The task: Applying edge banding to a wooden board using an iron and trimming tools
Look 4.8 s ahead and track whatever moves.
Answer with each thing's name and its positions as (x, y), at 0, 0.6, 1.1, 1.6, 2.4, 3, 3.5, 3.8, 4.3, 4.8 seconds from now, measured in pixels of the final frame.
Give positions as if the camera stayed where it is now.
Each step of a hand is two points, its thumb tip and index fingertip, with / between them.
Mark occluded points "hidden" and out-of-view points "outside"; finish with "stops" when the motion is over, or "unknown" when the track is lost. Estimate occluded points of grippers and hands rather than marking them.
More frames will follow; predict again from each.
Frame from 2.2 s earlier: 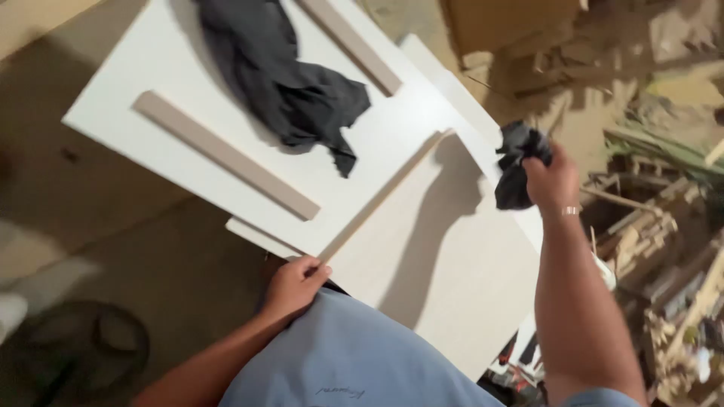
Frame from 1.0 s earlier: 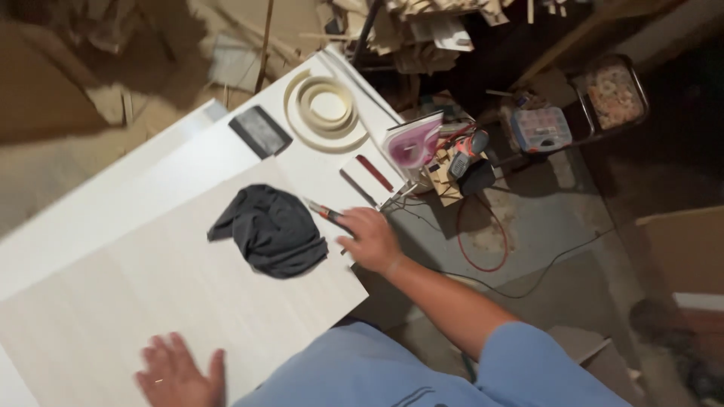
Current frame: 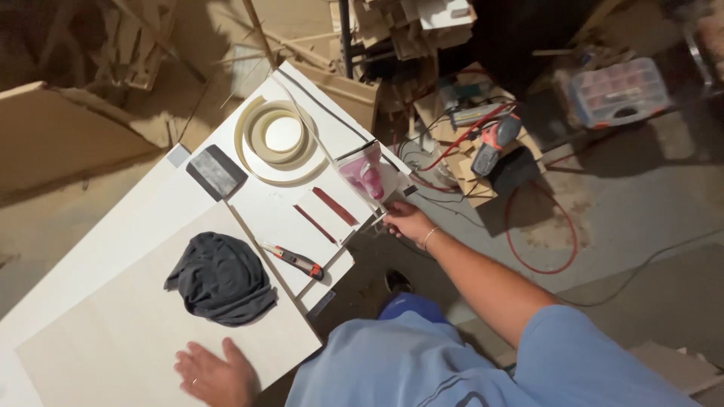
white iron power cord with plug: (368, 215) (371, 216) (372, 218) (375, 223) (348, 241) (375, 239) (355, 219) (340, 205) (342, 202) (302, 247)
left hand: (227, 342)/(188, 347) (337, 283)/(325, 271) (373, 220)/(373, 222) (377, 220)/(377, 226) (349, 246)/(346, 247) (385, 247)/(380, 244) (366, 244)/(366, 245) (356, 244)/(355, 260) (359, 260)/(362, 264) (344, 287)/(342, 286)
right hand: (384, 218)/(381, 211) (378, 222)/(375, 237) (377, 228)/(386, 233) (387, 231)/(389, 236) (421, 215)/(423, 216) (388, 238)/(380, 237) (348, 228)/(345, 217) (291, 138)/(295, 144) (237, 31)/(215, 5) (220, 205)/(217, 224)

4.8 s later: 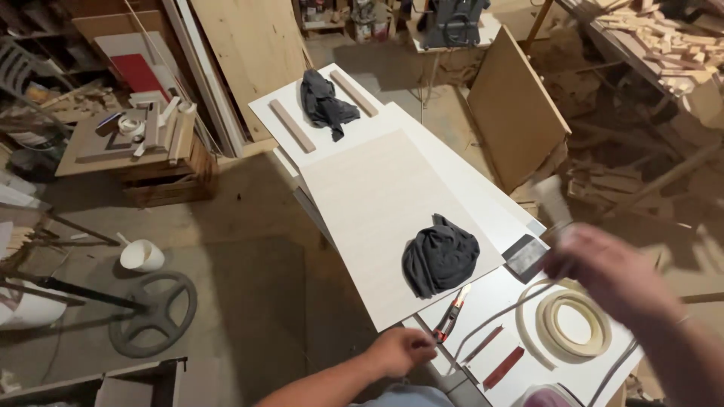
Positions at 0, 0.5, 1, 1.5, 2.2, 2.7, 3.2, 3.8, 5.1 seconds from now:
white iron power cord with plug: (486, 322) outside (314, 327) outside outside outside outside outside outside
left hand: (436, 352)/(434, 350) outside (281, 315)/(276, 307) outside outside outside outside outside outside/(381, 400)
right hand: (555, 273)/(540, 270) (389, 392)/(382, 389) outside outside outside outside outside outside outside

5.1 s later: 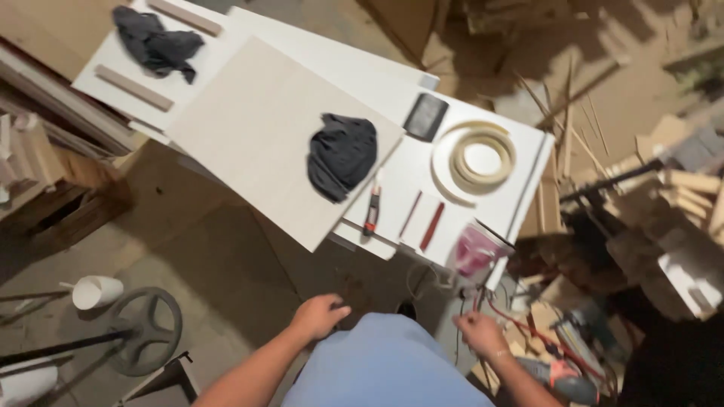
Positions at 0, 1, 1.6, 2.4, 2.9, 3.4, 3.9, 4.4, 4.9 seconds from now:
bundled dark grey cloth: (342, 155) (333, 143) (213, 119) (128, 33) (113, 36) stops
pale laminated wooden board: (281, 138) (281, 138) (281, 138) (281, 138) (273, 135) (275, 130) outside outside (199, 51)
left hand: (348, 310)/(342, 305) (226, 213)/(233, 212) (231, 148)/(235, 126) (161, 80)/(145, 66) (210, 167)/(220, 183) (223, 167)/(220, 182) outside outside (131, 17)/(127, 21)
right hand: (456, 317)/(461, 332) (313, 168)/(346, 141) (237, 168)/(235, 143) (311, 148)/(327, 143) (321, 80)/(335, 97) (313, 61)/(330, 83) outside outside/(220, 41) (308, 110)/(292, 122)

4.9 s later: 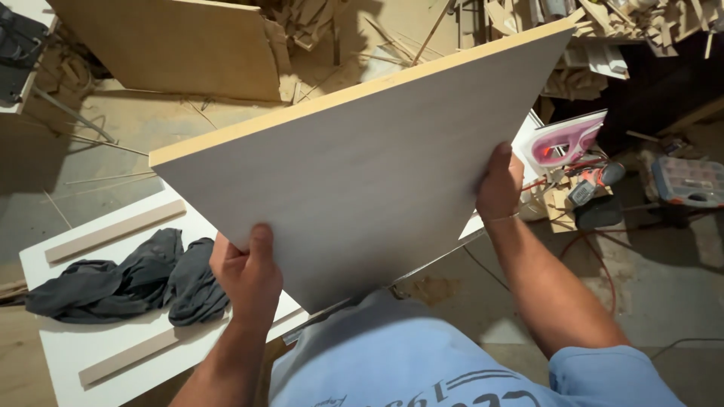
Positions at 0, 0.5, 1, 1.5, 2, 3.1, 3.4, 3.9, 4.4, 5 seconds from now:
pale laminated wooden board: (368, 181) (358, 169) (350, 159) (368, 175) (366, 204) (372, 214) (373, 189) (338, 192) (214, 225) (220, 213)
left hand: (260, 223)/(257, 232) (249, 217)/(243, 229) (242, 213)/(235, 224) (230, 218)/(244, 215) (173, 198)/(209, 218) (210, 256)/(218, 228) (280, 241)/(286, 225) (238, 317)/(233, 330) outside (240, 406)/(164, 385)
right hand: (508, 129)/(485, 156) (500, 116)/(480, 144) (500, 102)/(471, 127) (503, 122)/(492, 144) (512, 90)/(554, 36) (631, 56)/(629, 35) (545, 107)/(504, 103) (535, 42)/(513, 22) outside/(173, 30) (164, 26)/(166, 91)

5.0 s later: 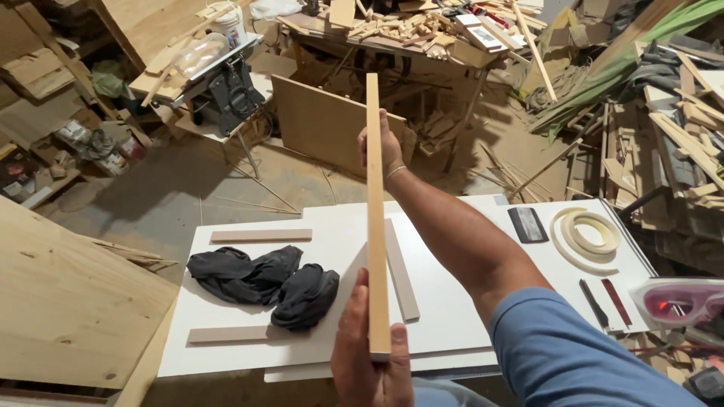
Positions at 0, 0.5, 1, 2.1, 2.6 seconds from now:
pale laminated wooden board: (377, 226) (386, 219) (391, 215) (481, 260) (468, 265)
left hand: (398, 326)/(360, 289) (405, 318)/(379, 246) (367, 132)/(373, 160) (355, 222)/(355, 246) (349, 247)/(355, 267)
right hand: (383, 110)/(363, 145) (404, 228)/(397, 178) (395, 332)/(422, 275) (639, 236)/(628, 235) (613, 227)/(604, 231)

